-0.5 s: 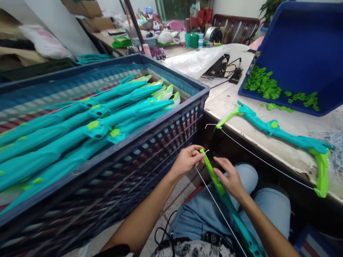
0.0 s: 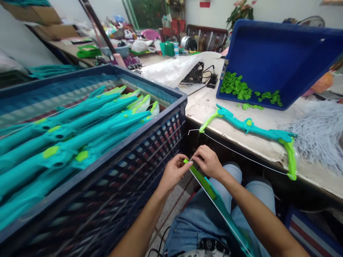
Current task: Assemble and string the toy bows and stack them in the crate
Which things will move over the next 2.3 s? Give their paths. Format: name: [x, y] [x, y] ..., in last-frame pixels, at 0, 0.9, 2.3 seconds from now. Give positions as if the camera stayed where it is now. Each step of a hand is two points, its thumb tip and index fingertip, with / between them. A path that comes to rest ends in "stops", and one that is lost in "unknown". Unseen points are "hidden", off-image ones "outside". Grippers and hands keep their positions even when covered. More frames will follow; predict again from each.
teal and green toy bow: [228, 218] [193, 183] [231, 217]
white bowstring: [217, 208] [193, 183] [217, 219]
left hand: [192, 162]/[189, 160] [189, 158]/[189, 159] [198, 166]/[200, 168]
right hand: [195, 153]/[196, 159] [191, 168]/[192, 167] [203, 165]/[200, 169]

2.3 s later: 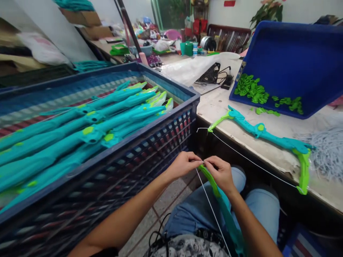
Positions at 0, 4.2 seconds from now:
left hand: [202, 162]/[204, 164] [202, 112]/[201, 107]
right hand: [206, 161]/[204, 165] [307, 155]/[310, 148]

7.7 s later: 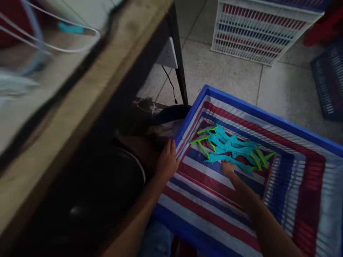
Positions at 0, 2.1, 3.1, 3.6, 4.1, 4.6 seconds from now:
bunch of unstrung teal toy bows: [232, 152] hidden hidden hidden hidden outside
left hand: [176, 156]/[173, 140] [174, 150]/[171, 138] unknown

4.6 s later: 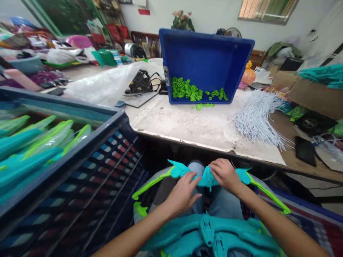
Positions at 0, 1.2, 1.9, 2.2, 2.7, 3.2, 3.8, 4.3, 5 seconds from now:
teal and green toy bow: [208, 177] [214, 177] [213, 178] [214, 179] [215, 182] [214, 181] [216, 178] [217, 182] [218, 184]
small green plastic cap: hidden [220, 140] [217, 176] [217, 177] [218, 179] [218, 180] hidden hidden hidden
small green plastic cap: hidden hidden hidden hidden hidden hidden hidden [217, 134] [218, 184]
left hand: [199, 196]/[203, 181] [211, 180]/[214, 166] [221, 170]/[218, 172] [220, 172]/[218, 170] [220, 175]/[220, 172] [218, 175]/[219, 170] [210, 180]/[216, 172] [217, 180]/[214, 179] [218, 176]/[219, 177]
right hand: [211, 168]/[206, 164] [219, 143]/[217, 141] [217, 178]/[213, 175] [217, 181]/[215, 170] [218, 182]/[218, 174] [217, 175]/[214, 166] [213, 106]/[210, 105] [217, 135]/[215, 134] [221, 190]/[218, 186]

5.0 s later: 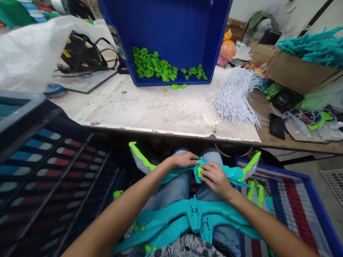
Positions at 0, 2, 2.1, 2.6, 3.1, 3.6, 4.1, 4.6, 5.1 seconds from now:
teal and green toy bow: [200, 171] [193, 164] [197, 164] [197, 164] [197, 164] [196, 165] [195, 158] [199, 163] [199, 164]
white bowstring: hidden [287, 148] [273, 153] [266, 153] [270, 157] [216, 188] [168, 189] [170, 181] [174, 175]
small green plastic cap: [200, 171] [193, 164] [198, 163] [196, 162] [196, 162] [196, 162] hidden hidden hidden
left hand: [200, 164]/[201, 164] [194, 164]/[198, 151] [215, 165]/[215, 157] [253, 181]/[257, 181] [254, 182]/[252, 186] [151, 185]/[148, 192] [157, 208]/[169, 195] [104, 165]/[112, 165] [112, 149]/[119, 151]
right hand: [202, 178]/[199, 174] [290, 181]/[288, 180] [280, 187]/[278, 187] [271, 185]/[268, 184] [265, 186]/[268, 178] [268, 182]/[272, 172] [180, 170]/[170, 163] [187, 169]/[177, 161] [185, 169]/[177, 162]

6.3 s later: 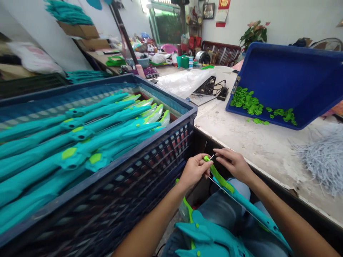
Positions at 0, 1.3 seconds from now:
white bowstring: [244, 207] [249, 214]
left hand: [215, 161]/[212, 160] [205, 156]/[204, 157]
right hand: [219, 158]/[214, 154] [208, 161]/[207, 163]

